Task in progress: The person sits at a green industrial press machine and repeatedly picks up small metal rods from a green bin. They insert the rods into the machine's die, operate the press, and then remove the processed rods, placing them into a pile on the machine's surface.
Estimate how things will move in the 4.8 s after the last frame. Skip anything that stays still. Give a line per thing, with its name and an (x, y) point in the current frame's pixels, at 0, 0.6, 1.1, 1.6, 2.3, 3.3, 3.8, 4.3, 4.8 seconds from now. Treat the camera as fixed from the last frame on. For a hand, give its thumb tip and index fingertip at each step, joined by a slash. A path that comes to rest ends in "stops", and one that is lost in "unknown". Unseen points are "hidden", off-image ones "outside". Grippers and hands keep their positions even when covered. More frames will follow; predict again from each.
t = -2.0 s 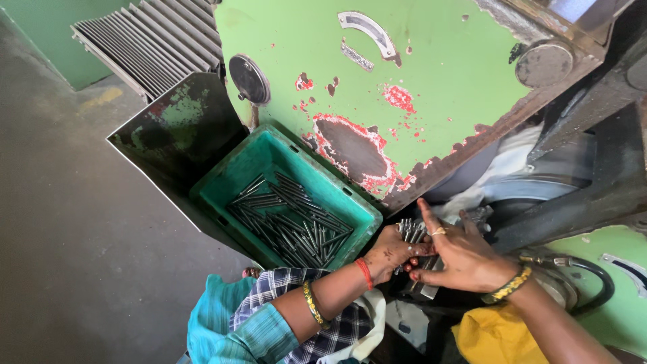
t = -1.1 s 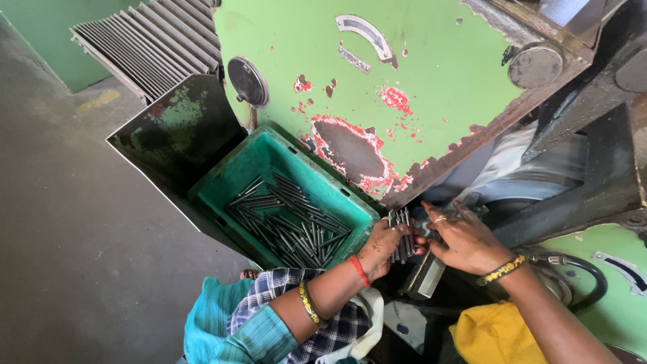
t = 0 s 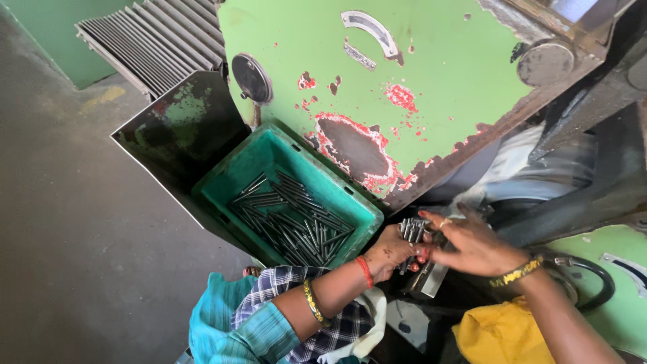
bunch of small steel rods: (411, 237) (401, 239) (407, 233) (408, 239) (408, 238) (378, 220) (337, 216) (351, 221) (393, 255)
left hand: (432, 248)/(428, 241) (408, 227)/(409, 220) (417, 231)/(420, 219) (421, 233)/(423, 230) (425, 244)/(424, 240) (372, 195)/(375, 196) (338, 206)/(329, 198) (352, 212)/(347, 200) (399, 248)/(401, 240)
right hand: (429, 254)/(421, 212) (431, 258)/(430, 232) (435, 245)/(433, 231) (442, 235)/(434, 232) (450, 222)/(436, 212) (431, 252)/(431, 205) (438, 239)/(432, 209) (440, 233)/(428, 210) (446, 230)/(431, 213)

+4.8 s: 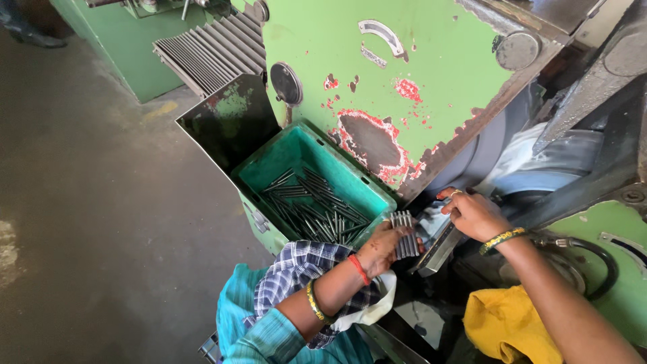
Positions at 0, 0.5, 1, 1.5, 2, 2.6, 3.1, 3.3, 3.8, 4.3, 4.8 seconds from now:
bunch of small steel rods: (404, 235) (420, 222) (412, 221) (412, 219) (416, 225) (421, 222) (416, 214) (406, 219) (411, 222) (415, 232) (416, 223)
left hand: (410, 227)/(413, 222) (440, 236)/(432, 229) (424, 212)/(425, 213) (416, 210)/(421, 207) (426, 221)/(429, 220) (443, 237)/(432, 233) (430, 222)/(428, 221) (407, 210)/(413, 206) (409, 210)/(421, 210) (432, 224)/(430, 229) (442, 239)/(435, 238)
right hand: (456, 212)/(442, 197) (444, 224)/(444, 192) (436, 247)/(443, 196) (442, 238)/(444, 200) (448, 225)/(443, 199) (455, 215)/(440, 196) (424, 252)/(430, 195) (434, 245)/(441, 214) (439, 233)/(442, 215) (448, 223)/(446, 219) (450, 212)/(441, 212)

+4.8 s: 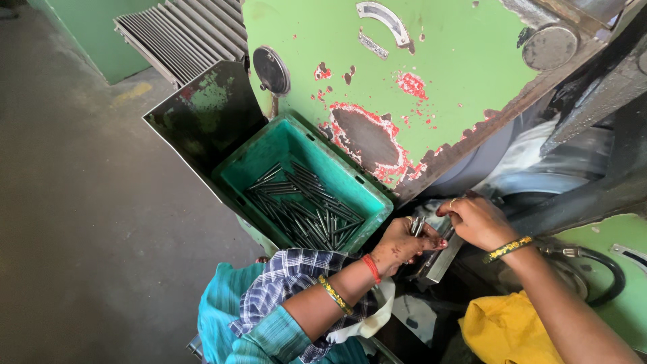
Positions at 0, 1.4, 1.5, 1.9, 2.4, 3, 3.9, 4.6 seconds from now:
bunch of small steel rods: (417, 227) (415, 221) (419, 223) (412, 226) (416, 224) (406, 226) (436, 238) hidden
left hand: (444, 245)/(437, 244) (418, 222)/(418, 202) (423, 225)/(424, 206) (427, 237)/(429, 226) (444, 241)/(430, 232) (415, 233)/(408, 203) (435, 246)/(435, 232) (421, 224)/(424, 214)
right hand: (451, 213)/(441, 213) (443, 231)/(442, 225) (445, 229)/(444, 223) (451, 222)/(443, 216) (448, 213)/(441, 208) (435, 247)/(439, 222) (448, 226)/(441, 218) (440, 228)/(438, 214)

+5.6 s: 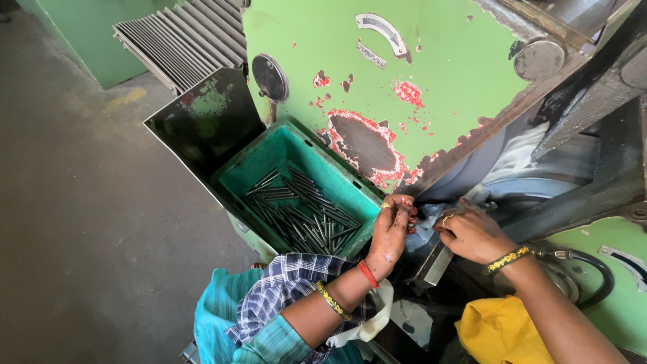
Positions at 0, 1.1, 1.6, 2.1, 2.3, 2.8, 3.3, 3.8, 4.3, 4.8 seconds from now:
bunch of small steel rods: hidden hidden hidden hidden hidden hidden hidden (307, 231) (310, 231) (307, 218)
left hand: (407, 201)/(412, 204) (417, 203)/(414, 198) (378, 206)/(369, 191) (406, 279)/(406, 272) (414, 295)/(417, 285) (424, 302)/(425, 285) (322, 266)/(323, 256) (225, 248)/(223, 247) (223, 249)/(221, 248) (241, 245)/(242, 245)
right hand: (442, 233)/(437, 228) (463, 210)/(452, 201) (454, 236)/(440, 216) (368, 205)/(363, 194) (329, 224)/(332, 216) (305, 253)/(336, 237) (301, 259)/(323, 221) (301, 252)/(319, 219) (307, 242)/(317, 229) (307, 232)/(307, 233)

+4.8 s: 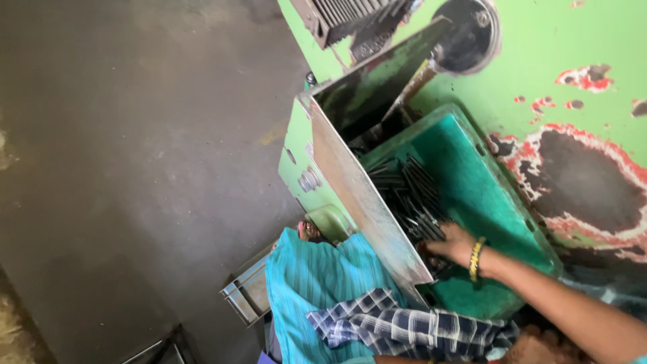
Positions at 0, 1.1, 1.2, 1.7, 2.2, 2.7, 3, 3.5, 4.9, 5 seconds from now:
bunch of small steel rods: (429, 231) (549, 272) (544, 272) (537, 274) (539, 278) (551, 285) (548, 284) (541, 285) (550, 339) (548, 337)
left hand: (346, 240)/(343, 237) (506, 270)/(524, 262) (523, 274)/(534, 267) (517, 270)/(523, 273) (520, 273)/(525, 259) (523, 277)/(533, 263) (533, 283)/(535, 267) (521, 273)/(529, 270) (529, 276)/(555, 290) (524, 268)/(545, 280)
right hand: (427, 249)/(425, 247) (544, 282)/(527, 270) (534, 279)/(528, 277) (530, 277)/(517, 272) (534, 282)/(517, 273) (546, 285)/(524, 263) (540, 282)/(525, 276) (542, 281)/(520, 263) (577, 347)/(538, 330) (573, 338)/(533, 324)

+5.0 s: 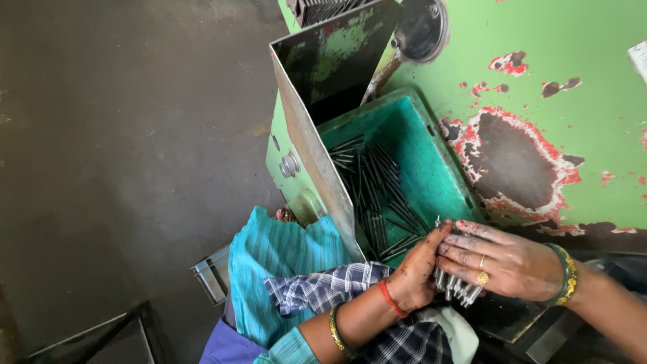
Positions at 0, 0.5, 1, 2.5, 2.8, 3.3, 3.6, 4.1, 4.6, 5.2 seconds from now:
bunch of small steel rods: (456, 280) (436, 248) (437, 247) (440, 250) (438, 248) (645, 222) (584, 254) (375, 237) (362, 227) (379, 225)
left hand: (447, 222)/(466, 236) (429, 219)/(446, 226) (426, 219)/(448, 222) (462, 245)/(456, 229) (443, 227)/(450, 226) outside (639, 307)/(634, 253) (395, 238)/(390, 238) (383, 213)/(380, 220) (385, 220)/(387, 212)
right hand: (473, 276)/(439, 259) (487, 230)/(474, 215) (477, 237)/(462, 229) (434, 211)/(433, 209) (482, 222)/(484, 212) outside/(589, 172) (599, 231)/(536, 195) outside/(415, 356) (491, 283)/(503, 266) outside/(536, 333)

